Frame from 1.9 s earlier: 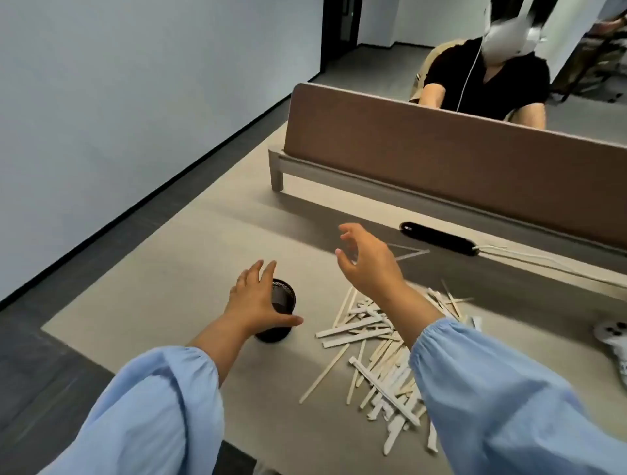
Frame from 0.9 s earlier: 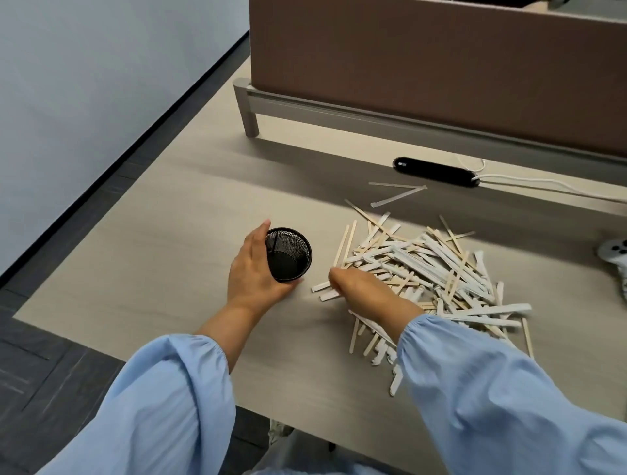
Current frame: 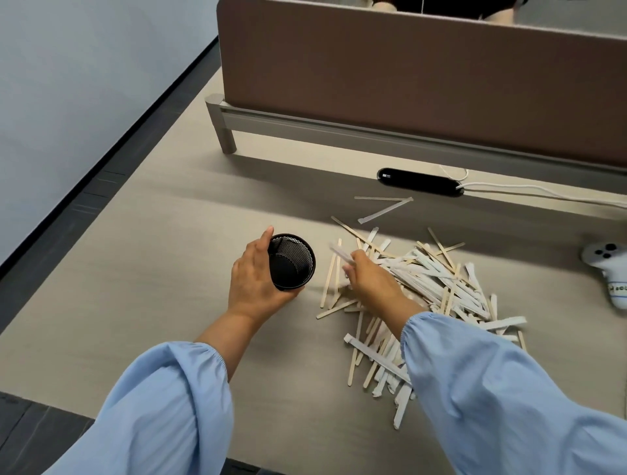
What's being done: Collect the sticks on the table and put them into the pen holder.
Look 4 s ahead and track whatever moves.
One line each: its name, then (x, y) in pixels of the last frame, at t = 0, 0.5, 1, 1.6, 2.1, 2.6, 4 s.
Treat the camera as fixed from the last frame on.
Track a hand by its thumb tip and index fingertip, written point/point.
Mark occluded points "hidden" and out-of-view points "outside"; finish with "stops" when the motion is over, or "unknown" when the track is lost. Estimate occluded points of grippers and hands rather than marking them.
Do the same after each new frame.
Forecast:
black mesh pen holder: (290, 262) (289, 237) (289, 219) (305, 208) (323, 194) (333, 192) (304, 242)
bunch of wooden and paper-wrapped sticks: (351, 262) (330, 261) (340, 234) (353, 216) (373, 200) (375, 215) (378, 239)
left hand: (304, 283)/(270, 226) (300, 257)/(278, 203) (299, 239)/(273, 186) (314, 227)/(293, 181) (334, 213)/(311, 165) (345, 210)/(320, 165) (319, 259)/(289, 223)
right hand: (345, 267)/(352, 264) (333, 266)/(338, 263) (338, 242)/(338, 244) (347, 229)/(356, 228) (369, 210)/(378, 198) (384, 221)/(384, 211) (384, 242)/(381, 242)

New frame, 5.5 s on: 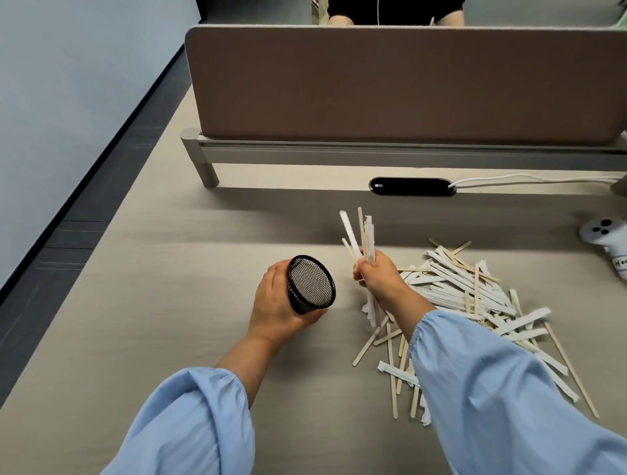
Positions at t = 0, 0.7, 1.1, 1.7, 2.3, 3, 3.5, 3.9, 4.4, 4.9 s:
black mesh pen holder: (310, 285) (348, 276) (353, 273) (351, 280) (354, 299) (359, 311) (362, 309) (354, 304) stops
bunch of wooden and paper-wrapped sticks: (366, 262) (382, 253) (380, 270) (376, 281) (377, 297) (380, 309) (383, 308) (375, 302) stops
bunch of wooden and paper-wrapped sticks: hidden hidden hidden (424, 370) (429, 388) (425, 377) (415, 368) (409, 361) (413, 335) (410, 326)
left hand: (327, 303)/(292, 263) (373, 301)/(340, 248) (380, 301)/(348, 248) (375, 306)/(340, 257) (379, 323)/(339, 275) (381, 335)/(344, 284) (382, 335)/(349, 282) (376, 329)/(341, 278) (379, 328)/(344, 276) (374, 325)/(338, 275)
right hand: (360, 263)/(354, 260) (357, 240)/(355, 248) (360, 256)/(358, 239) (401, 239)/(393, 225) (408, 387)/(411, 370) (402, 341)/(448, 329) (396, 344)/(430, 319) (388, 340)/(432, 321) (414, 345)/(417, 333) (425, 341)/(426, 326)

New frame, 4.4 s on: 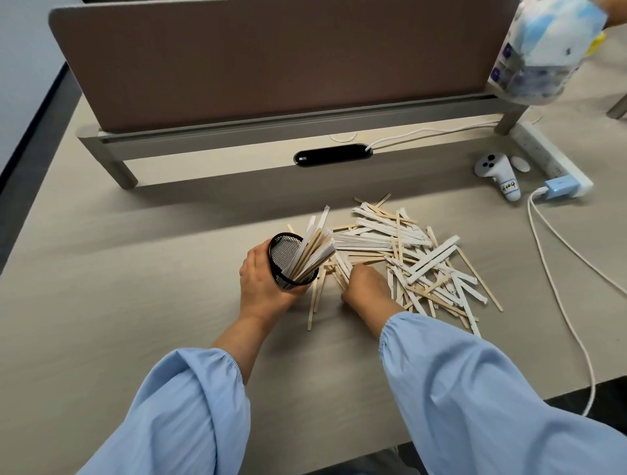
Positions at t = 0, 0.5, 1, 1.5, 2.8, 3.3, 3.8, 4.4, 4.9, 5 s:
black mesh pen holder: (291, 261) (287, 261) (286, 257) (287, 256) (305, 245) (286, 245) (283, 242) (272, 242) (264, 246) (262, 248)
bunch of wooden and paper-wrapped sticks: (348, 280) (345, 274) (358, 259) (357, 266) (333, 211) (296, 227) (294, 233) (292, 230) hidden hidden
left hand: (312, 279)/(276, 242) (308, 277)/(270, 242) (310, 271)/(268, 239) (311, 272)/(267, 237) (330, 264)/(296, 225) (315, 263)/(277, 225) (310, 260)/(275, 220) (297, 257)/(254, 223) (286, 260)/(244, 228) (286, 262)/(243, 230)
right hand: (353, 292)/(356, 282) (362, 286)/(363, 274) (337, 245)/(341, 257) (336, 252)/(333, 267) (304, 195)/(306, 201) (293, 190)/(280, 188) (305, 203)/(298, 196) (363, 251)/(347, 237) (323, 264)/(328, 257) (326, 266)/(330, 260)

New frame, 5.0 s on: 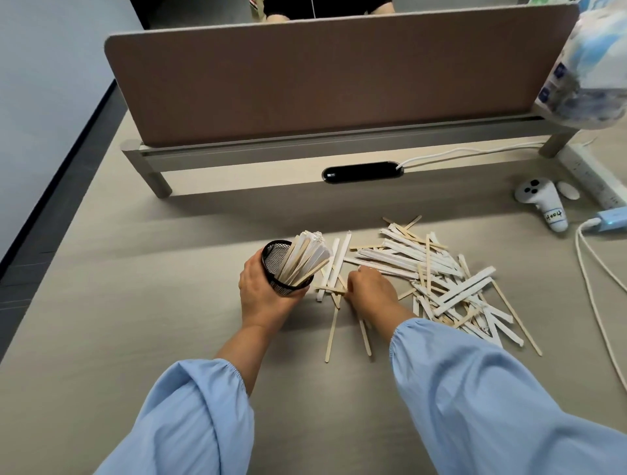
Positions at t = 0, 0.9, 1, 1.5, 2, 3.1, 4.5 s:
black mesh pen holder: (285, 268) (288, 274) (288, 274) (286, 275) (285, 275) (272, 247) (292, 261)
small bunch of wooden and paper-wrapped sticks: (351, 297) (359, 316) (363, 320) (356, 318) (353, 316) (334, 262) (397, 214)
left hand: (308, 284)/(267, 249) (309, 291)/(270, 254) (309, 291)/(270, 254) (307, 292)/(268, 256) (307, 292)/(267, 256) (293, 261)/(256, 229) (316, 273)/(278, 241)
right hand: (349, 289)/(353, 282) (360, 312)/(365, 306) (360, 313)/(367, 307) (353, 303)/(357, 307) (354, 317)/(358, 310) (337, 257)/(342, 255) (383, 196)/(386, 215)

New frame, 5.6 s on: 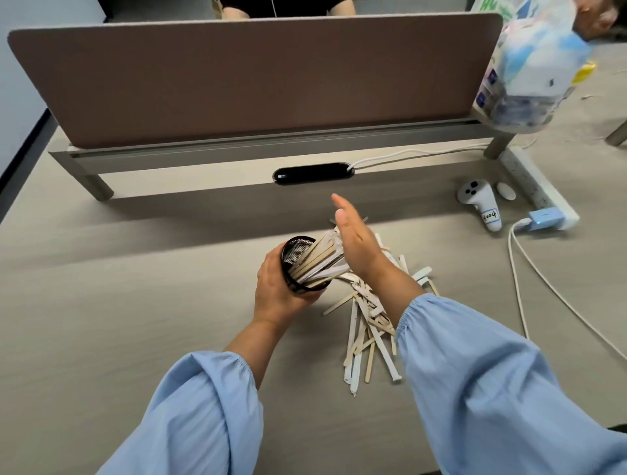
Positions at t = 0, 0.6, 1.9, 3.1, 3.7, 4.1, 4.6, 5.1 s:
black mesh pen holder: (304, 265) (336, 267) (300, 290) (267, 297) (268, 298) (276, 296) (306, 292) (332, 285)
thick bunch of wooden and paper-wrapped sticks: (370, 323) (396, 307) (371, 321) (352, 289) (353, 297) (363, 276) (328, 281) (346, 286)
left hand: (328, 283)/(294, 245) (359, 287)/(320, 247) (326, 306)/(279, 272) (294, 311)/(249, 278) (293, 314)/(249, 279) (301, 313)/(258, 276) (331, 313)/(300, 267) (357, 309)/(325, 260)
right hand: (336, 213)/(332, 196) (406, 299)/(394, 287) (351, 314)/(380, 286) (336, 279)/(343, 282) (331, 282)/(334, 290) (373, 240)/(357, 261) (304, 267)/(323, 235) (342, 249)/(341, 224)

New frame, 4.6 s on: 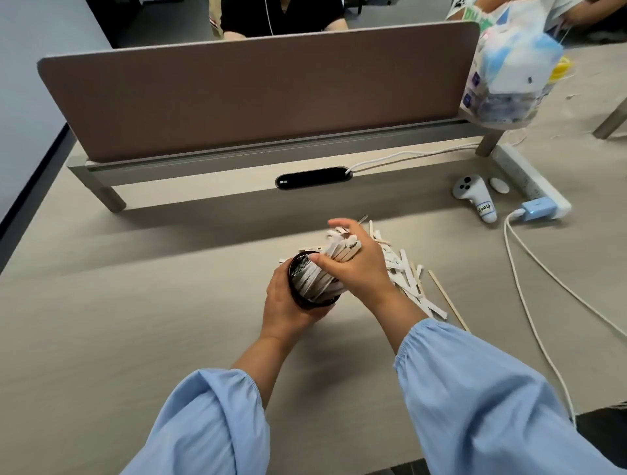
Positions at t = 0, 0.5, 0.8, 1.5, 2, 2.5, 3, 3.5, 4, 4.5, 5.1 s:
black mesh pen holder: (312, 281) (336, 274) (343, 268) (360, 263) (371, 262) (381, 263) (364, 264) (372, 259) (363, 263) (367, 261) (372, 264)
thick bunch of wooden and paper-wrapped sticks: (331, 260) (343, 270) (361, 260) hidden hidden hidden hidden hidden hidden hidden hidden
bunch of mostly paper-wrapped sticks: (415, 287) (415, 287) (427, 299) (428, 283) (449, 274) (481, 256) (483, 215) (453, 262) (428, 275) (450, 259) (473, 244)
left hand: (337, 299)/(305, 259) (361, 295)/(329, 252) (369, 285)/(330, 250) (383, 282)/(344, 246) (399, 276)/(353, 246) (407, 283)/(366, 246) (389, 282)/(349, 246) (397, 277)/(355, 243) (387, 281)/(347, 247) (391, 278)/(351, 246) (398, 280)/(357, 248)
right hand: (308, 255)/(325, 225) (344, 238)/(342, 217) (425, 264)/(430, 250) (430, 289)/(426, 286) (442, 280)/(439, 278) (456, 253)/(451, 252) (460, 220)/(443, 214) (422, 267)/(433, 278) (426, 286)/(426, 286) (429, 258)/(420, 251) (423, 241)/(434, 250)

